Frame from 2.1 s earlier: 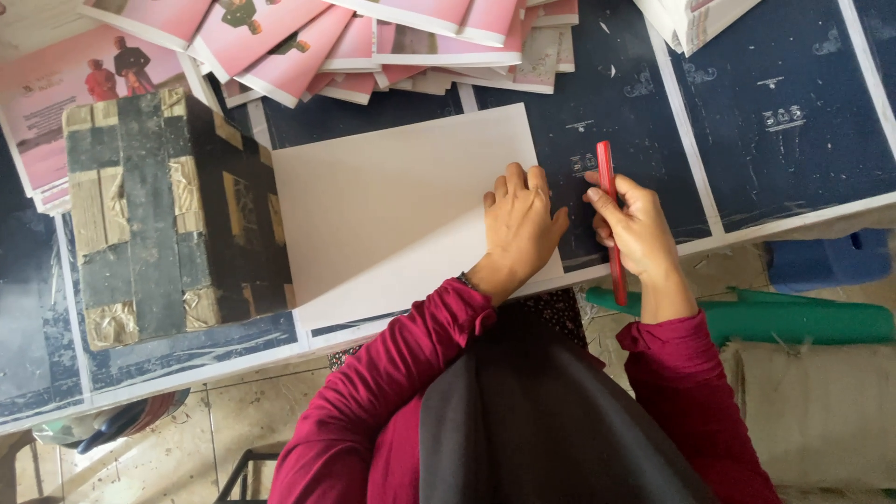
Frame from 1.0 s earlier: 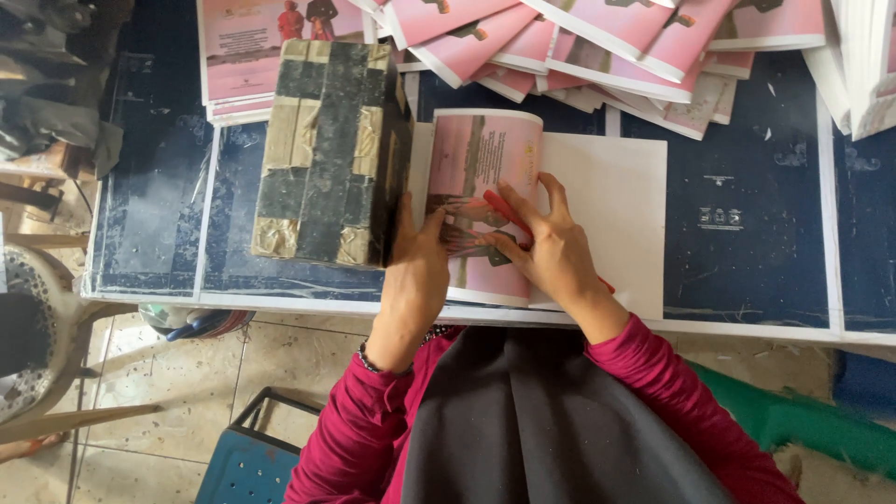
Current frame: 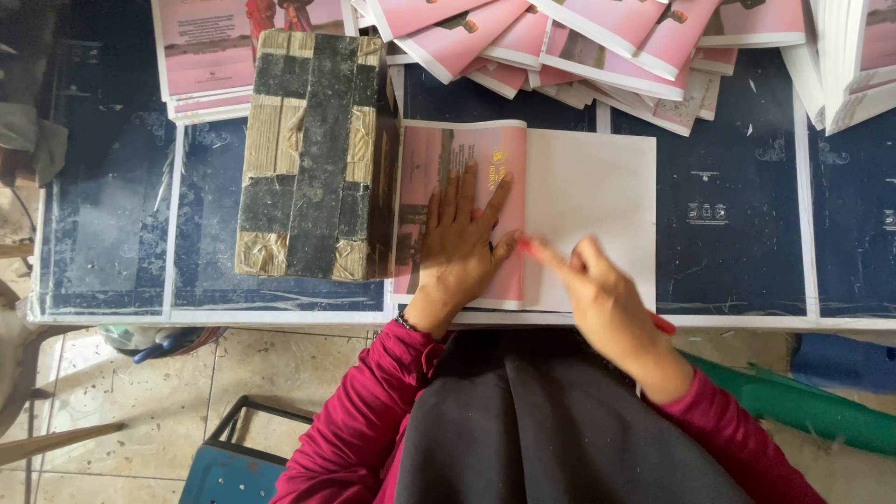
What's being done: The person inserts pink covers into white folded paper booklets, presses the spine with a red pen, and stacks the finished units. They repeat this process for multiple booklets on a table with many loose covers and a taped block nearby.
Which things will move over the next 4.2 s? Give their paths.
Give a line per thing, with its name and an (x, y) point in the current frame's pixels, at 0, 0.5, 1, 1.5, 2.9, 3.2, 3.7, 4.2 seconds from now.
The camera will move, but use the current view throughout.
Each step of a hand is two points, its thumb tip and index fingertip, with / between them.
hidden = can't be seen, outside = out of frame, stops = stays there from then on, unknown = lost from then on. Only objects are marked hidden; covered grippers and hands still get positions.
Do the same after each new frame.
red pen: (596, 286) (575, 156) (578, 304) (732, 179) (573, 253) (542, 250) (540, 247) (595, 299)
pink printed cover: (461, 213) (462, 212) (462, 214) (592, 73) outside stops
pink printed cover: (581, 217) (581, 217) (581, 217) (581, 217) (483, 222) (461, 224) (463, 220) (466, 209)
left hand: (522, 235)/(508, 180) (493, 219)/(493, 176) (489, 225)/(480, 181) (446, 224)/(450, 198) (443, 228)/(403, 182) (461, 238)/(465, 186) (472, 211)/(469, 176) (524, 234)/(511, 179)
right hand: (565, 276)/(535, 246) (547, 137)/(517, 123) (548, 295)/(528, 264) (662, 151)/(689, 161) (501, 240)/(506, 186) (478, 235)/(479, 191) (482, 230)/(480, 190) (533, 292)/(536, 234)

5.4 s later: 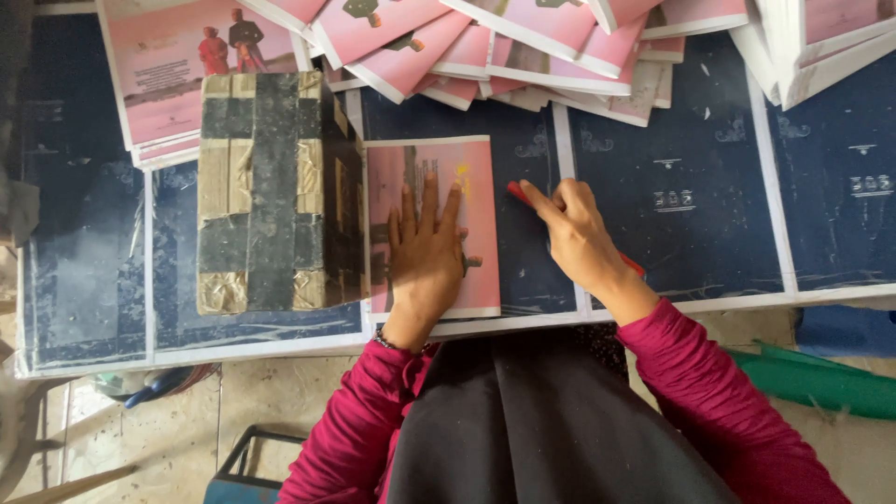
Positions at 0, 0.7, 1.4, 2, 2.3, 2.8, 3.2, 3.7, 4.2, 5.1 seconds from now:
red pen: (577, 231) (735, 248) hidden hidden hidden (803, 246) stops
pink printed cover: outside outside outside outside outside (601, 222) (615, 227) (610, 241) (607, 250) (618, 264)
pink printed cover: (433, 227) (431, 228) (481, 121) (455, 233) (458, 231) (453, 264) (433, 240) (501, 170) (496, 166) (478, 153)
pink printed cover: hidden hidden hidden hidden hidden (656, 177) (665, 157) (658, 176) stops
left hand: (460, 233)/(457, 190) (479, 228)/(495, 217) (452, 154)/(439, 111) (424, 229)/(416, 211) (431, 224)/(422, 216) (421, 253)/(417, 239) (415, 248)/(401, 230) (447, 185)/(387, 128) (500, 269)/(456, 200) (431, 246)/(416, 206)
right hand: (550, 208)/(522, 187) (682, 224)/(668, 199) (686, 55)/outside (654, 11)/outside (609, 18)/(582, 2) (519, 197)/(523, 205) (634, 200)/(672, 159) (638, 250)/(677, 219) (636, 267)/(673, 241) (673, 314)/(662, 309)

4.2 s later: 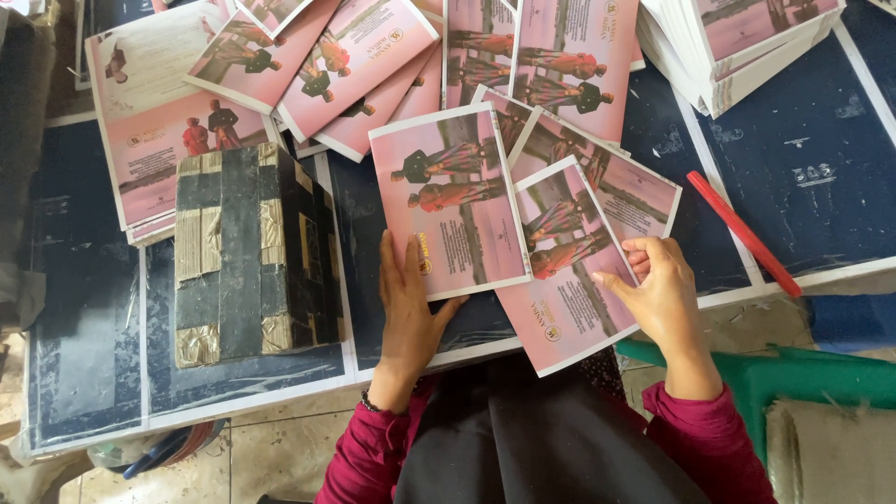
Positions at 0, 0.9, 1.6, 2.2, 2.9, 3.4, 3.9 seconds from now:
pink printed cover: (567, 266) (573, 280) (456, 252) (460, 263) (434, 255) (443, 266) hidden
pink printed cover: (449, 202) (430, 194) (408, 241) (403, 247) (359, 243) (376, 241) (364, 243)
pink printed cover: (599, 189) (599, 189) (599, 189) (599, 189) (600, 190) (657, 168) (431, 245)
left hand: (467, 296)/(414, 237) (396, 282)/(378, 246) (448, 363)/(403, 295) (455, 366)/(387, 275) (391, 317)/(371, 291) (407, 327)/(372, 281) (403, 319)/(369, 283)
right hand: (598, 278)/(628, 250) (633, 318)/(623, 315) (499, 309)/(480, 270) (449, 332)/(433, 273) (677, 208)/(693, 205) (658, 232)/(724, 197) (554, 255)/(545, 239)

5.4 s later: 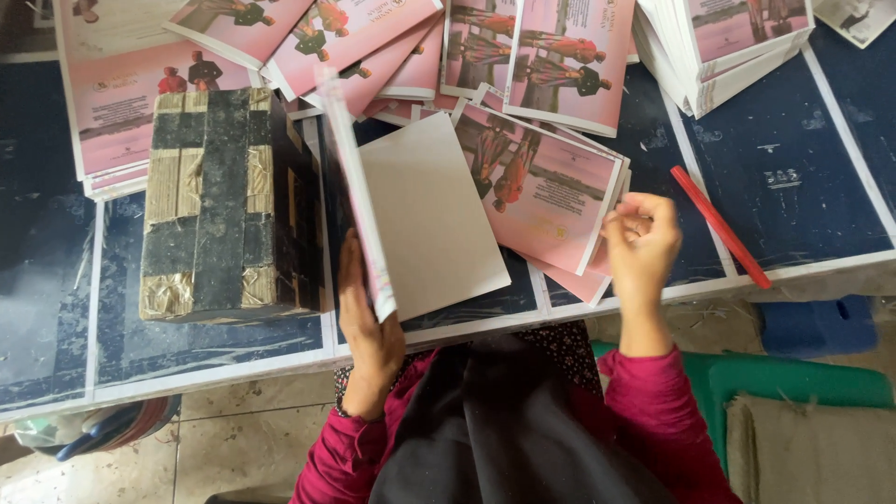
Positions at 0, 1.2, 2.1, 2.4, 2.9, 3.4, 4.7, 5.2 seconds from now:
pink printed cover: (353, 203) (351, 199) (367, 205) (371, 198) (348, 192) (349, 197) (320, 193) (371, 223)
pink printed cover: (538, 185) (426, 217) hidden hidden hidden hidden hidden hidden
pink printed cover: hidden (543, 176) (443, 199) (438, 208) (418, 207) (419, 209) hidden hidden
pink printed cover: hidden hidden (519, 174) (519, 174) (521, 180) (588, 159) (400, 190) (437, 217)
pink printed cover: hidden hidden (595, 219) (595, 219) hidden hidden (536, 200) (571, 167)
left hand: (382, 284)/(354, 244) (379, 284)/(355, 243) (421, 319)/(352, 244) (405, 291)/(365, 248) (373, 288)/(348, 247) (379, 289)/(349, 247) (363, 293)/(350, 273) (395, 321)/(379, 280)
right hand: (614, 216)/(628, 200) (610, 209)/(632, 193) (433, 301)/(421, 288) (527, 245)/(523, 224) (552, 187)/(565, 162) (627, 243)/(636, 266) (579, 230)/(591, 227) (549, 269)/(570, 240)

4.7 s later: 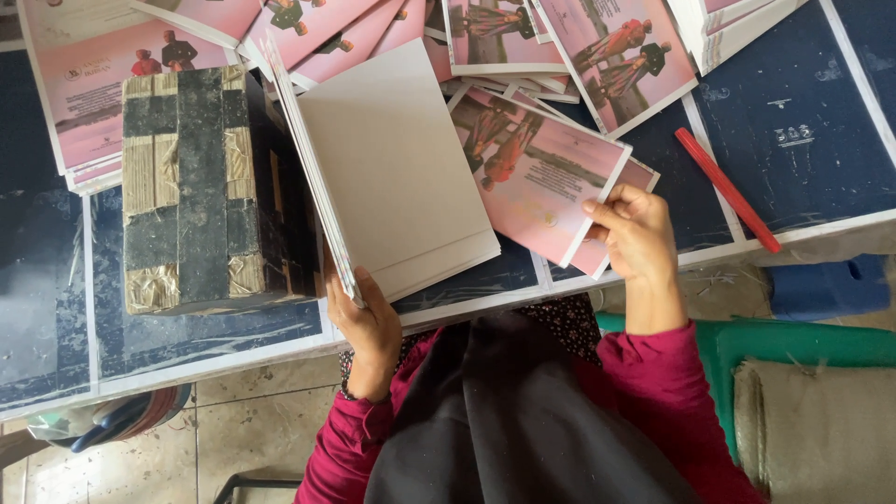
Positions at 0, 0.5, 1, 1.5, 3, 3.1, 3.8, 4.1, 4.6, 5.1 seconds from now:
pink printed cover: (308, 175) (360, 205) (368, 181) (351, 184) (363, 154) (361, 149) (361, 164) (368, 156) (365, 151) (372, 149)
pink printed cover: (389, 168) (427, 195) hidden hidden hidden hidden hidden hidden hidden hidden
pink printed cover: (533, 172) (566, 133) (435, 196) (431, 192) hidden hidden hidden hidden hidden hidden
pink printed cover: (616, 189) (616, 189) (616, 189) (574, 172) (457, 171) (459, 167) (450, 166) hidden hidden hidden
pink printed cover: (616, 53) (616, 53) (616, 53) (616, 53) (629, 24) (621, 25) (752, 87) (469, 209) (468, 146) (466, 136)
left hand: (359, 277)/(344, 257) (391, 303)/(372, 263) (383, 276)/(364, 235) (381, 279)/(360, 241) (374, 240)/(393, 254) (376, 237)/(393, 253) (402, 225)/(417, 190) (460, 231)/(447, 126) (438, 212)/(423, 227) (442, 210)/(428, 229)
right hand: (579, 201)/(591, 198) (546, 244)/(567, 212) (559, 243)/(549, 211) (624, 214)/(647, 200) (661, 101)/(691, 75) (668, 86)/(710, 78) outside (394, 100)/(372, 91) outside outside/(613, 9)

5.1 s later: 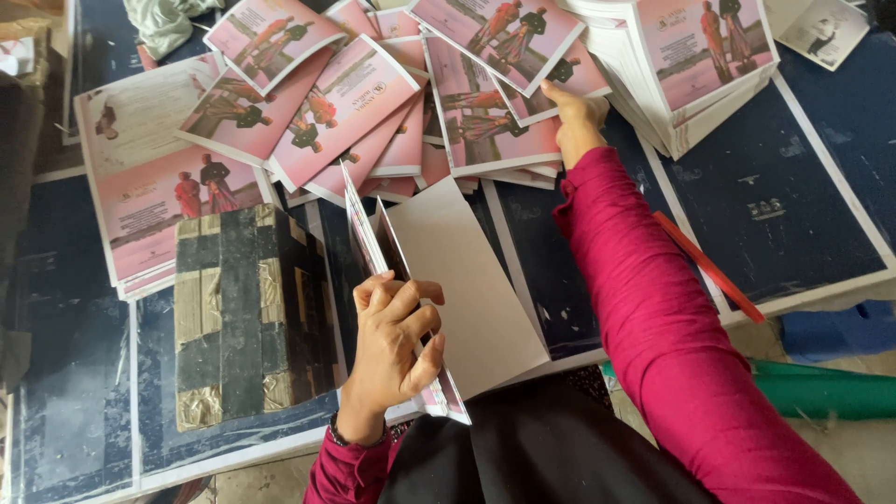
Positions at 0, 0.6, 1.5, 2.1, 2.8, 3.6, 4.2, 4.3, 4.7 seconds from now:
pink printed cover: (381, 280) (375, 287) (373, 282) (372, 290) (380, 302) (425, 277) (419, 284) (411, 290) (413, 295)
pink printed cover: (483, 115) (521, 152) (584, 234) (569, 217) (660, 197) (486, 265) (460, 261) (455, 271) hidden
pink printed cover: (557, 81) (602, 110) (670, 190) (670, 190) (628, 214) (594, 233) (658, 201) (667, 206) (475, 272)
pink printed cover: (498, 31) (540, 44) (587, 129) stops
left hand: (441, 333)/(431, 341) (428, 337)/(421, 346) (416, 337)/(409, 349) (411, 344)/(406, 354) (422, 330)/(423, 292) (514, 286)/(538, 253) (471, 295)/(488, 276) (452, 302)/(477, 283) (482, 317)/(495, 256)
right hand: (540, 82)/(589, 102) (579, 134)/(603, 103) (640, 214)/(685, 222) (619, 293)/(644, 273) (774, 131)/(798, 122) (608, 298)/(665, 279) (661, 231)/(722, 205) (687, 222)/(740, 202) (510, 272)/(506, 219)

